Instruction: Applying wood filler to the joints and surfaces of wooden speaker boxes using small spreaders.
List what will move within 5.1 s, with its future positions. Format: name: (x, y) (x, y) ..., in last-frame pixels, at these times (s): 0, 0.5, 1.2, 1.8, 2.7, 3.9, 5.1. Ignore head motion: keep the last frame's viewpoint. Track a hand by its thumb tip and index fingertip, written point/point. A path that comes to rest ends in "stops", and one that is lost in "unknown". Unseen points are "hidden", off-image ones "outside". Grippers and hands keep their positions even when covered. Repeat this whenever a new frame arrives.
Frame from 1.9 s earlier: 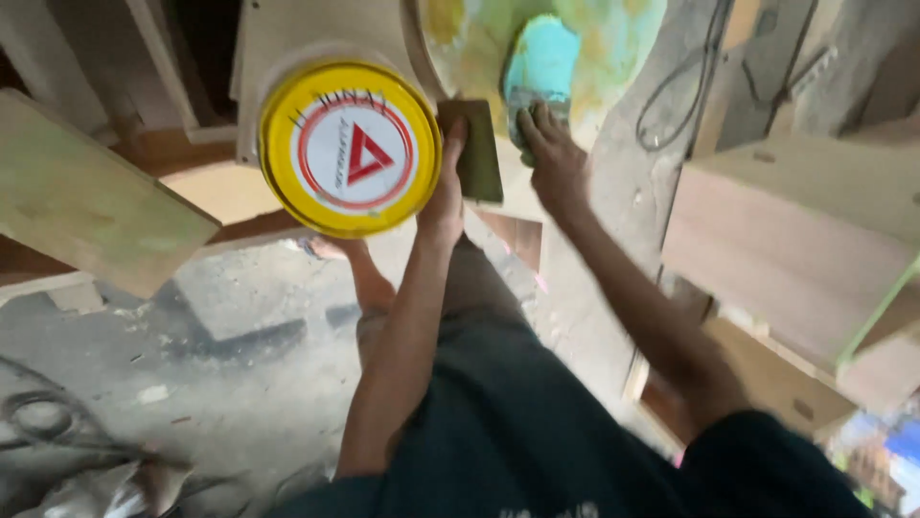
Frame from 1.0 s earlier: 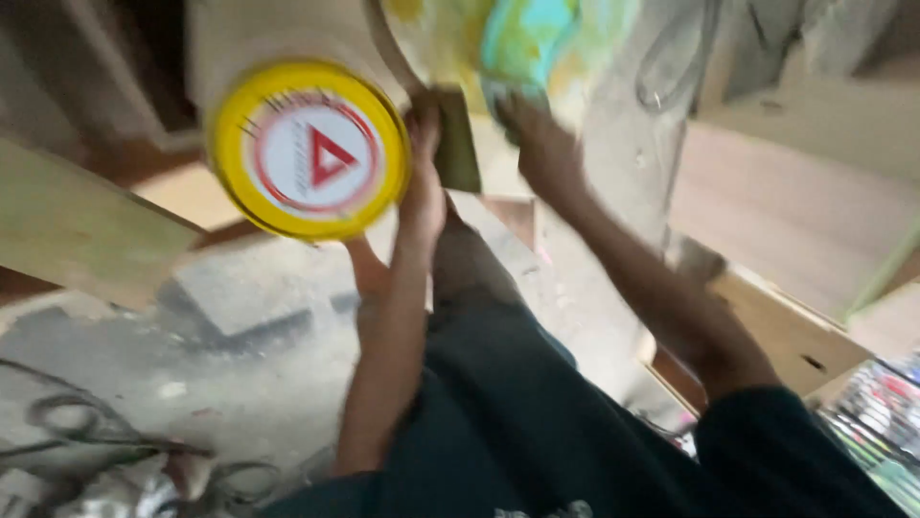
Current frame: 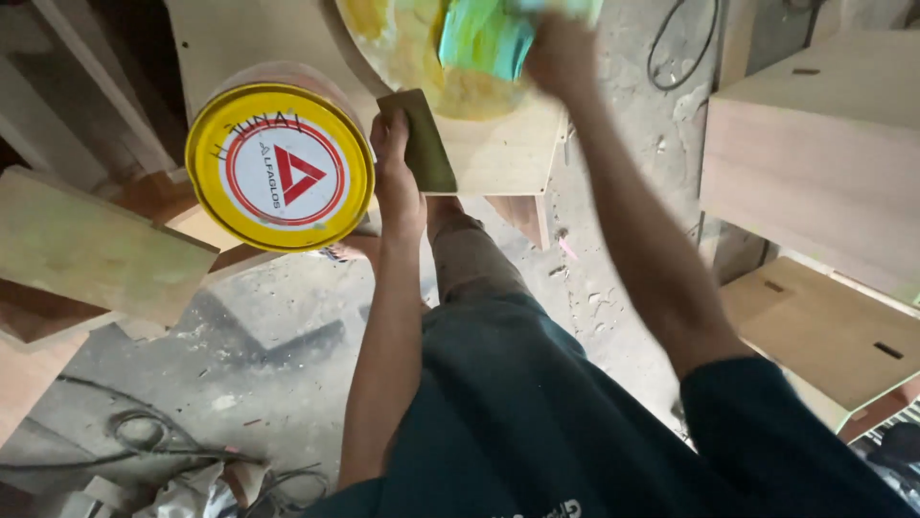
dark green rectangular spreader: (421, 141) (427, 151) (417, 128) (422, 141) (425, 137) (531, 169) (507, 54)
filler-stained metal spreader: (526, 11) (491, 117) (478, 80) (488, 69) (502, 53) (616, 160) (615, 129)
left hand: (398, 113)/(402, 107) (394, 116)/(385, 110) (392, 106)/(394, 104) (401, 114)/(405, 111) (396, 111)/(399, 102) (514, 156)/(483, 135) (480, 36)/(434, 44)
right hand: (546, 70)/(508, 31) (502, 128)/(473, 87) (495, 78)/(460, 76) (523, 14)/(499, 1) (533, 74)/(500, 55) (609, 189)/(605, 190) (613, 175)/(631, 147)

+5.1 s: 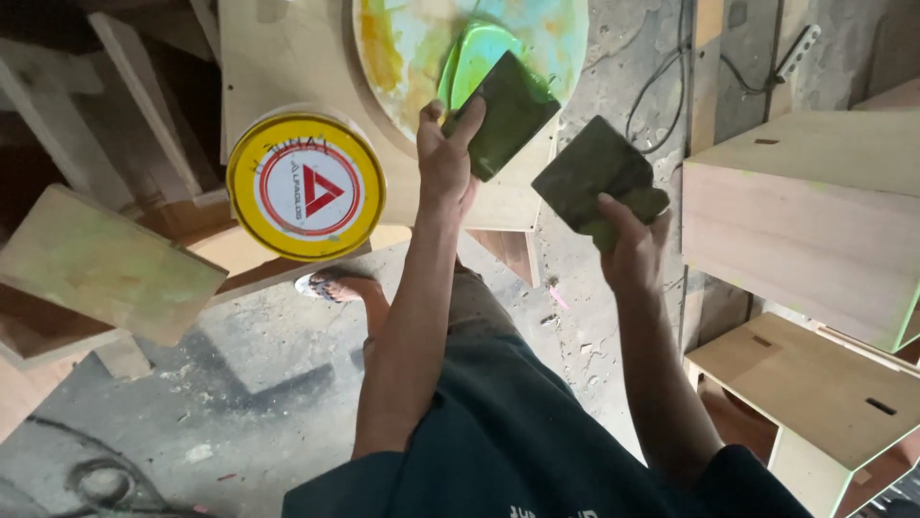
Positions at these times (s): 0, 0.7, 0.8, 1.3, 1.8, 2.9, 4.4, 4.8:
dark green rectangular spreader: (505, 115) (488, 210) (470, 225) (448, 246) (424, 257) (403, 262) (409, 258) (428, 265)
filler-stained metal spreader: (595, 178) (574, 131) (555, 84) (491, 76) (556, 94) hidden (514, 98) (553, 64)
left hand: (483, 100)/(444, 107) (488, 188)/(454, 170) (471, 212)/(438, 196) (433, 239)/(411, 232) (404, 240)/(376, 227) (393, 247)/(334, 220) (395, 247)/(337, 224) (409, 251)/(389, 250)
right hand: (596, 217)/(610, 193) (572, 120)/(601, 123) (535, 100)/(547, 75) (495, 128)/(482, 90) (562, 113)/(535, 91) (490, 63)/(477, 53) (525, 108)/(495, 92) (562, 97)/(542, 74)

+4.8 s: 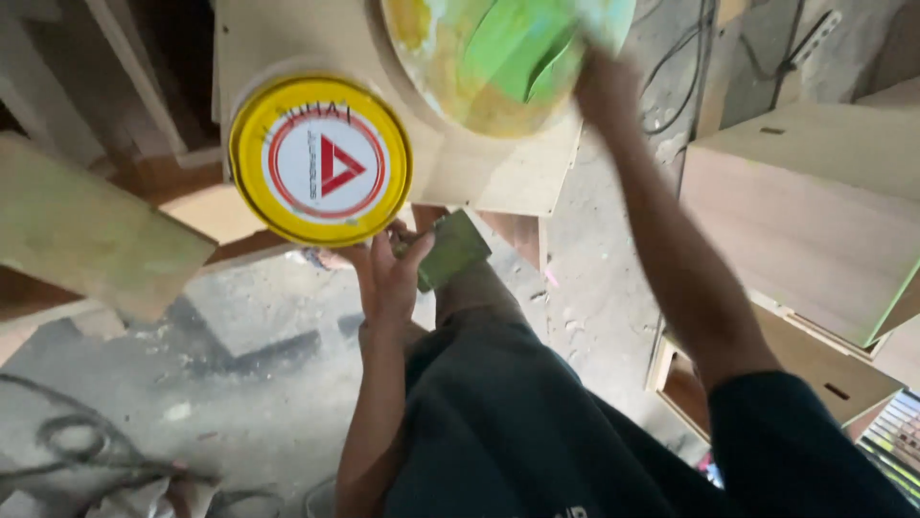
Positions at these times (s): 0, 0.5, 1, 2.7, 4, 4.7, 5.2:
dark green rectangular spreader: (448, 249) (434, 263) (433, 259) (479, 206) (403, 280) (390, 282) (389, 281)
filler-stained metal spreader: (597, 29) (520, 44) (576, 50) (540, 61) hidden (540, 100) (535, 61)
left hand: (429, 234)/(405, 230) (401, 232)/(400, 231) (403, 231)/(393, 227) (455, 192)/(430, 188) (394, 255)/(418, 253) (390, 258)/(398, 252) (392, 251)/(394, 251)
right hand: (601, 69)/(582, 39) (540, 88)/(520, 20) (593, 79)/(564, 37) (561, 89)/(527, 68) (474, 53)/(460, 35) (552, 115)/(529, 92) (570, 69)/(526, 55)

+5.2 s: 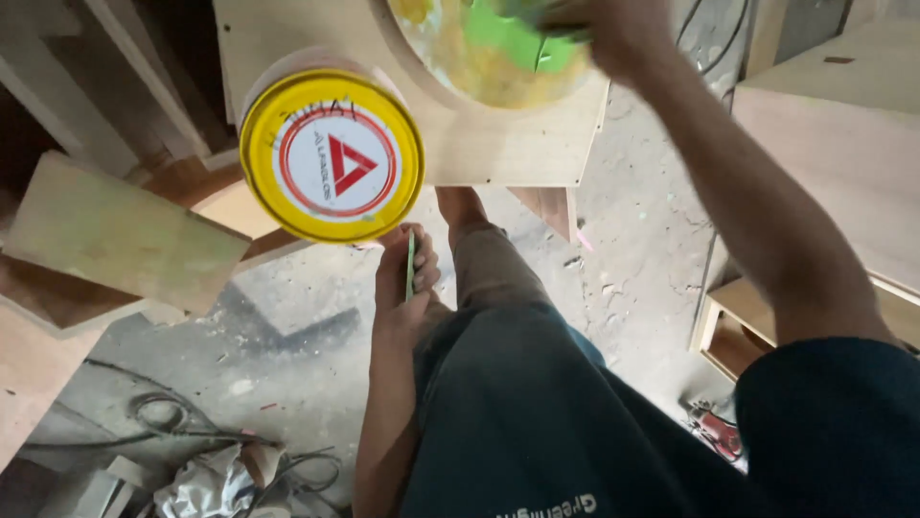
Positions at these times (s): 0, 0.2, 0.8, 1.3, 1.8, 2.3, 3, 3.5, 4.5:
dark green rectangular spreader: (410, 266) (411, 267) (473, 228) (740, 199) (726, 233) (483, 227) (473, 231) (446, 243) (515, 186)
filler-stained metal spreader: (549, 17) (600, 20) (558, 79) (876, 296) (676, 284) outside outside (567, 120) (648, 129)
left hand: (410, 236)/(413, 235) (408, 237)/(410, 244) (449, 235)/(445, 215) (713, 201)/(714, 157) (717, 230)/(708, 186) (457, 230)/(458, 209) (445, 238)/(445, 218) (421, 255)/(418, 230) (493, 191)/(496, 166)
right hand: (589, 22)/(539, 11) (605, 28)/(601, 46) (563, 87)/(554, 68) (874, 313)/(901, 298) (675, 283)/(676, 274) outside outside (569, 124)/(556, 115) (637, 134)/(622, 123)

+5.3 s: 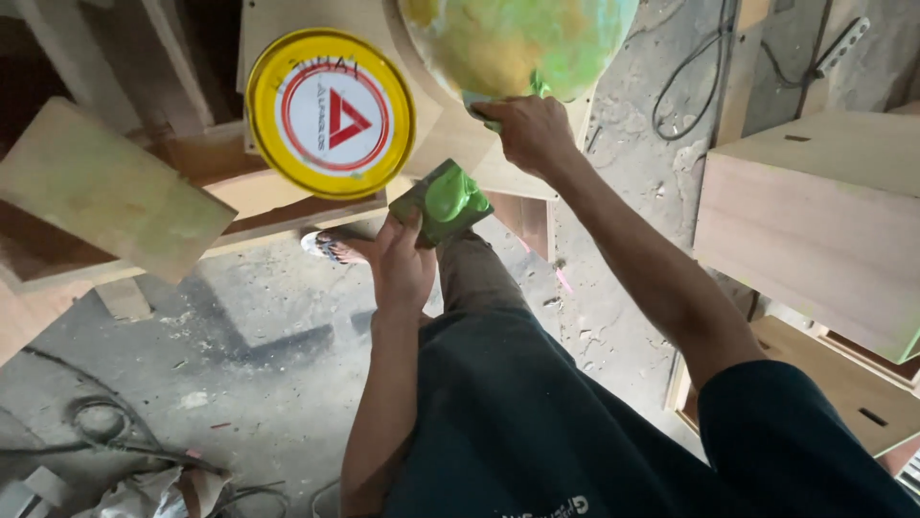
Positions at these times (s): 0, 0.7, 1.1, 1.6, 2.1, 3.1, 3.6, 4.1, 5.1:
dark green rectangular spreader: (441, 203) (572, 216) (480, 195) (460, 202) (463, 212) (502, 188) (459, 204) (438, 233) (693, 403)
filler-stained metal spreader: (483, 108) (663, 290) (606, 154) (536, 84) (602, 165) (599, 107) outside (462, 127) (666, 470)
left hand: (411, 212)/(417, 196) (558, 211)/(567, 179) (443, 196)/(459, 181) (413, 182)/(420, 187) (421, 178)/(424, 168) (457, 148)/(478, 157) (413, 185)/(400, 175) (386, 219)/(405, 228) (703, 387)/(694, 383)
right hand: (504, 122)/(471, 107) (654, 300)/(634, 300) (608, 159)/(597, 139) (551, 90)/(530, 68) (598, 163)/(599, 159) (598, 114)/(600, 127) outside/(551, 1) (472, 138)/(450, 129) (667, 476)/(668, 468)

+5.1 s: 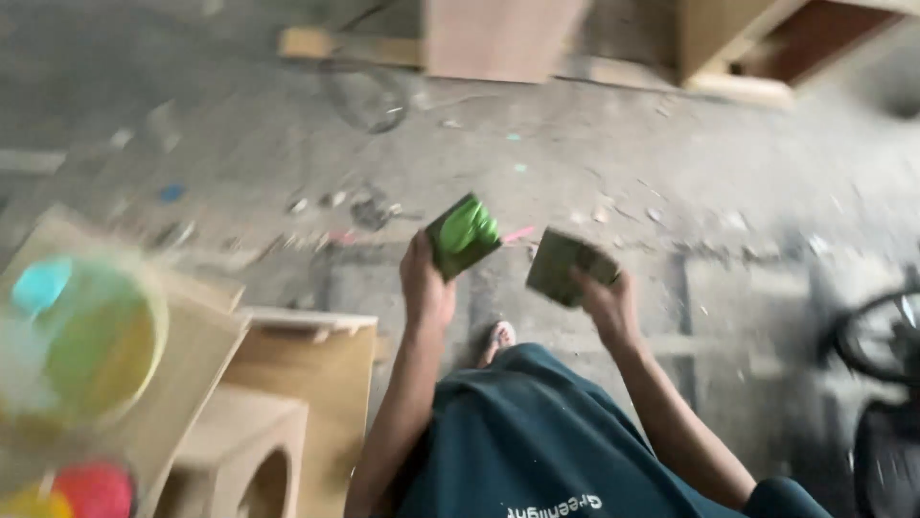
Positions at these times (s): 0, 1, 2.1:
dark green rectangular spreader: (461, 236) outside outside
filler-stained metal spreader: (569, 268) outside outside
left hand: (425, 233)/(439, 231) outside outside
right hand: (569, 272)/(576, 261) (699, 89)/(692, 99) outside

